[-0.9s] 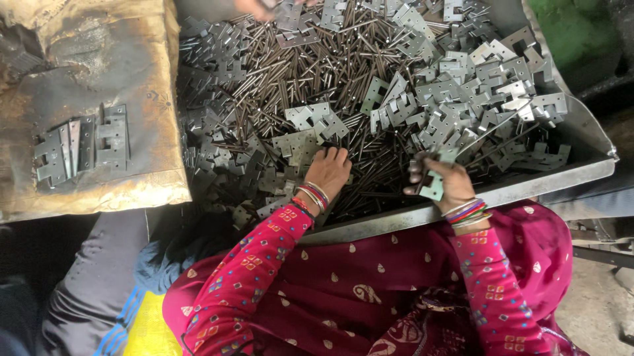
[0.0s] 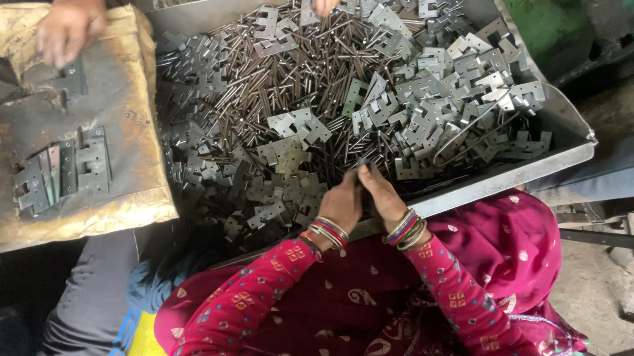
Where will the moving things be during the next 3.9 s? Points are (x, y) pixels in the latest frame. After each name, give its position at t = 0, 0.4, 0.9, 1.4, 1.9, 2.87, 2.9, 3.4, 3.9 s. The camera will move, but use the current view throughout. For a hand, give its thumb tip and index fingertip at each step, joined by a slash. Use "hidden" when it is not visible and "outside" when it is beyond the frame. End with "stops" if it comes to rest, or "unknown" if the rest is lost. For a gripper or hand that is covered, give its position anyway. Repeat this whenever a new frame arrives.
gray metal hinge leaf: (364, 178) (353, 167) hidden hidden hidden hidden hidden hidden hidden
gray metal hinge leaf: (359, 182) (344, 169) hidden hidden hidden hidden hidden hidden hidden
gray metal hinge leaf: hidden hidden (385, 160) (402, 174) (453, 153) (357, 171) (353, 178) (337, 146) (92, 119)
gray metal hinge leaf: (281, 152) (281, 152) (281, 152) (281, 152) (275, 142) (347, 169) (347, 176) (327, 147) (80, 122)
left hand: (357, 188)/(353, 173) (344, 177)/(345, 170) (238, 118)/(234, 105) (130, 84)/(101, 71) (295, 146)/(292, 140) (350, 175)/(339, 160) (352, 181)/(342, 163) (326, 159)/(323, 144) (96, 135)/(90, 138)
right hand: (361, 169)/(363, 162) (400, 178)/(395, 159) (400, 150)/(410, 144) (419, 159)/(422, 151) (445, 151)/(435, 143) (368, 159)/(357, 160) (360, 157)/(349, 160) (405, 138)/(415, 130) (442, 132)/(441, 130)

